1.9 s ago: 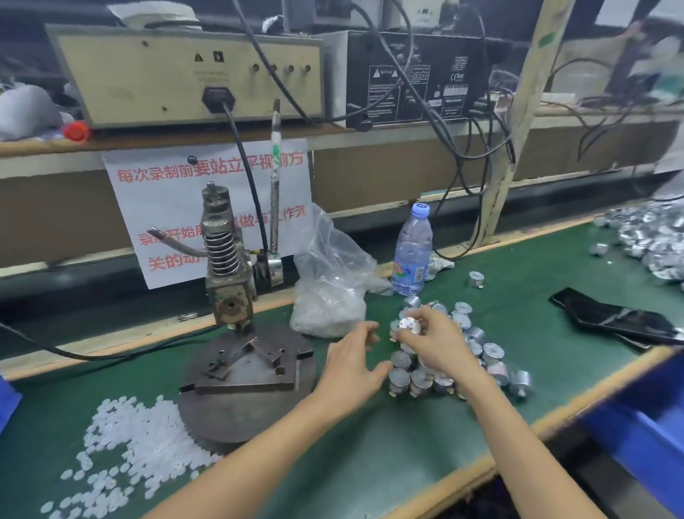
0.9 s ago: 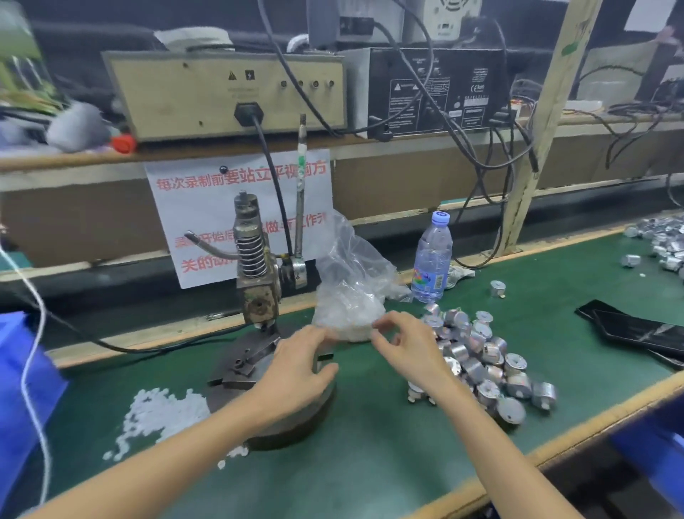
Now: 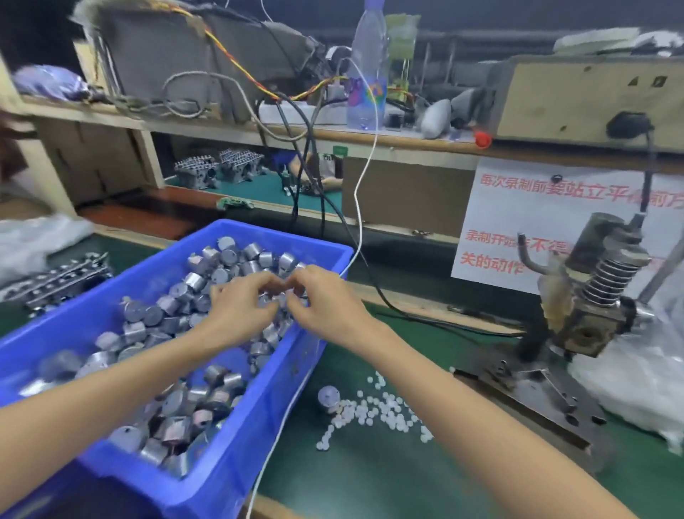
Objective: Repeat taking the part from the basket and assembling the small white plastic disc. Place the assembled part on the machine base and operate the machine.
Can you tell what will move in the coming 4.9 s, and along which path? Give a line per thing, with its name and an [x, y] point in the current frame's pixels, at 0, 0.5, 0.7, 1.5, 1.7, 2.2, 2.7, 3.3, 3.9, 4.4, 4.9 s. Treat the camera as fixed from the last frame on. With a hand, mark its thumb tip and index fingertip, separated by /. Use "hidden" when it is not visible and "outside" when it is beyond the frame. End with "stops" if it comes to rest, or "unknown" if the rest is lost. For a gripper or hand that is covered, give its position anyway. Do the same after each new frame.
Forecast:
small silver cylindrical motor: hidden hidden hidden [396, 303] [435, 366] [437, 419] [434, 448] [426, 449] [423, 450] [420, 447] [460, 428]
small white plastic disc: hidden hidden hidden hidden hidden hidden [419, 460] [412, 437] hidden hidden hidden
left hand: [280, 299]/[291, 284] [251, 371]/[269, 355] [252, 364]/[274, 356] [400, 330]/[384, 311] [416, 403]/[404, 387] [413, 420]/[410, 419] [419, 459]/[420, 456] [408, 460]/[416, 432] [419, 455]/[419, 436] [412, 460]/[420, 432] [478, 451]/[468, 418]
right hand: [288, 292]/[289, 288] [266, 327]/[272, 326] [275, 325]/[276, 328] [373, 300]/[375, 302] [415, 362]/[419, 361] [433, 418]/[430, 407] [432, 449]/[432, 443] [426, 449]/[423, 438] [423, 455]/[420, 442] [421, 463]/[416, 447] [472, 426]/[464, 413]

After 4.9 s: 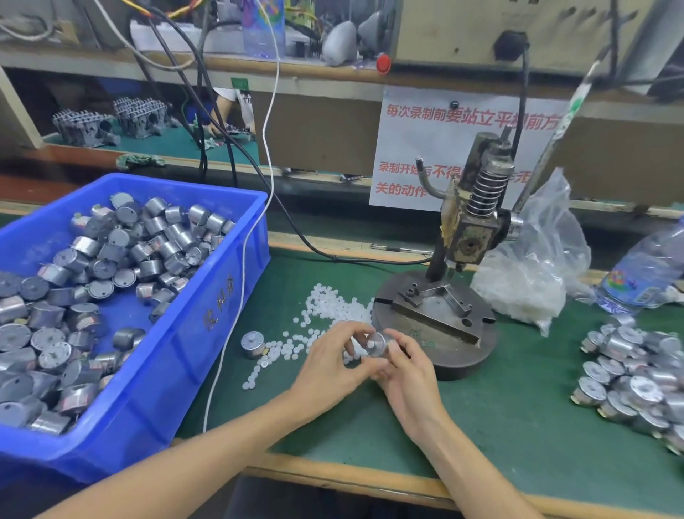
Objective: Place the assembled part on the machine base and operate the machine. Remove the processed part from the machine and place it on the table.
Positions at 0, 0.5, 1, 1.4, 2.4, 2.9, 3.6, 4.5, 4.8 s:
small silver cylindrical motor: [375, 345] [440, 297] [441, 296] [441, 296] [441, 297] [572, 337] [660, 341] hidden hidden
metal press lever with green and white tape: [558, 134] [558, 134] [564, 133] [625, 178] [574, 137] [555, 143] stops
left hand: [388, 360]/[380, 334] [444, 296]/[442, 278] [445, 294]/[441, 278] [446, 294]/[437, 277] [446, 306]/[439, 283] [579, 349]/[574, 324] [644, 340]/[663, 321] [407, 278]/[409, 278] [273, 250]/[271, 248]
right hand: [387, 342]/[379, 332] [460, 319]/[462, 302] [579, 107]/[602, 88] [618, 149]/[618, 175] [564, 152]/[558, 136] [617, 321]/[606, 305] outside [423, 286]/[435, 289] [300, 257]/[304, 255]

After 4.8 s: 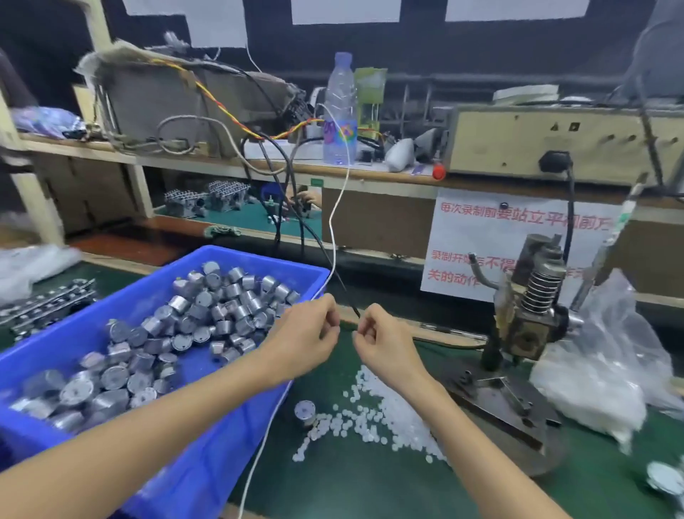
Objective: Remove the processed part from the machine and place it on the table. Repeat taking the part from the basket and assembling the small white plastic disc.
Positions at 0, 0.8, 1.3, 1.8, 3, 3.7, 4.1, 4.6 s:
small silver cylindrical motor: hidden hidden hidden [339, 303] [404, 447] [400, 451] [395, 454] [390, 452]
left hand: [334, 325]/[334, 324] [237, 374]/[224, 367] [236, 329]/[244, 332] [339, 285]/[331, 296] [392, 461]/[392, 458] [386, 457]/[388, 449] [390, 458]/[387, 453] [383, 457]/[384, 436]
right hand: [357, 334]/[362, 333] [243, 322]/[241, 320] [245, 308]/[235, 307] [323, 312]/[333, 279] [406, 448]/[399, 432] [400, 450]/[394, 436] [396, 454]/[390, 436] [393, 459]/[383, 435]

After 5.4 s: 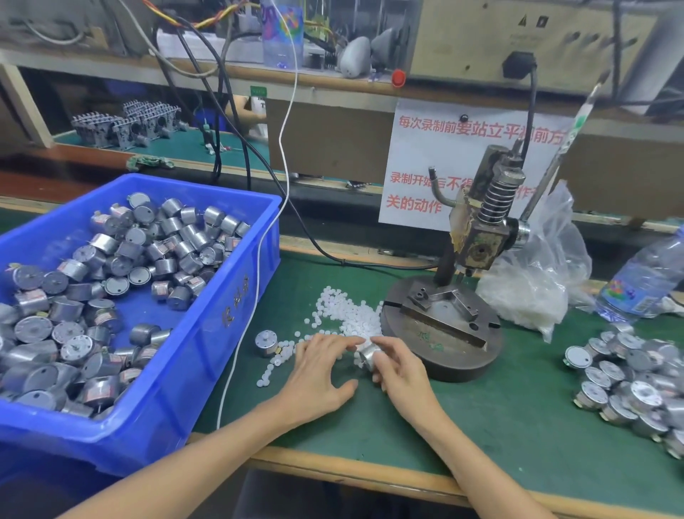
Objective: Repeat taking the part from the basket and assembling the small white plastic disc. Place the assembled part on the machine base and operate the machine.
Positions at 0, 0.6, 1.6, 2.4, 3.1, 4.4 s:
small silver cylindrical motor: [368, 354] [448, 317] [448, 301] [449, 300] [500, 340] [668, 349]
metal press lever with green and white tape: [563, 148] [563, 148] [624, 196] [596, 156] [561, 152] [561, 152]
left hand: [357, 379]/[367, 341] [456, 326]/[443, 305] [458, 304]/[445, 286] [459, 303]/[449, 283] [508, 354]/[502, 332] [669, 352]/[664, 324]
right hand: [376, 352]/[370, 342] [466, 330]/[455, 324] [580, 188]/[594, 208] [572, 143]/[577, 156] [555, 327]/[542, 320] outside

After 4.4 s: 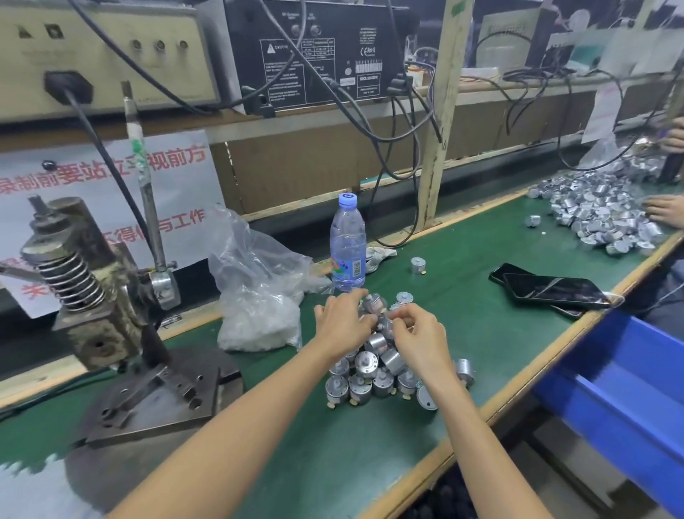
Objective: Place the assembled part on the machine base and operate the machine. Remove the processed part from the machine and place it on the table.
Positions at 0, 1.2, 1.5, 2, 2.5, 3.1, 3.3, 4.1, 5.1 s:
left hand: [372, 310]/[364, 284] outside unknown
right hand: [398, 320]/[385, 318] outside unknown

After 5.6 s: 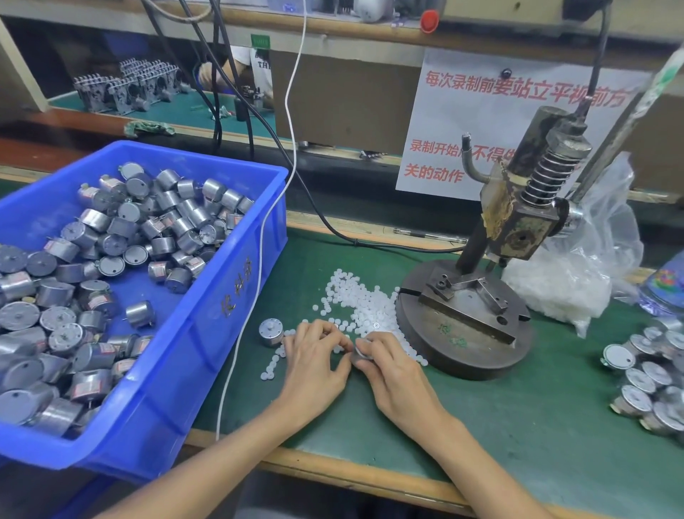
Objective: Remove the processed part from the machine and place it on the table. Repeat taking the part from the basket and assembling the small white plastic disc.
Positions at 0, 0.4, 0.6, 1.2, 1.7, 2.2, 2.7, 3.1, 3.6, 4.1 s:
small silver cylindrical motor: [362, 351] [360, 350] [369, 348] [475, 305] [474, 290] [474, 291] [473, 290] [474, 288] [483, 301] [618, 347]
metal press lever with green and white tape: [631, 118] [631, 118] [631, 118] [631, 118] [631, 118] outside outside [633, 116] stops
left hand: [347, 350]/[351, 346] [324, 349]/[350, 341] [334, 364]/[359, 337] [485, 311]/[474, 294] [481, 290]/[475, 273] [480, 288]/[472, 272] [479, 289]/[470, 275] [481, 291]/[474, 275] [493, 306]/[482, 287] [594, 353]/[617, 338]
right hand: [360, 357]/[358, 348] [360, 361]/[356, 352] [373, 347]/[367, 342] [487, 305]/[474, 302] [583, 229]/[585, 211] [676, 158]/outside [662, 182]/outside [624, 107]/[614, 100] [494, 311]/[489, 297] [597, 337]/[603, 328]

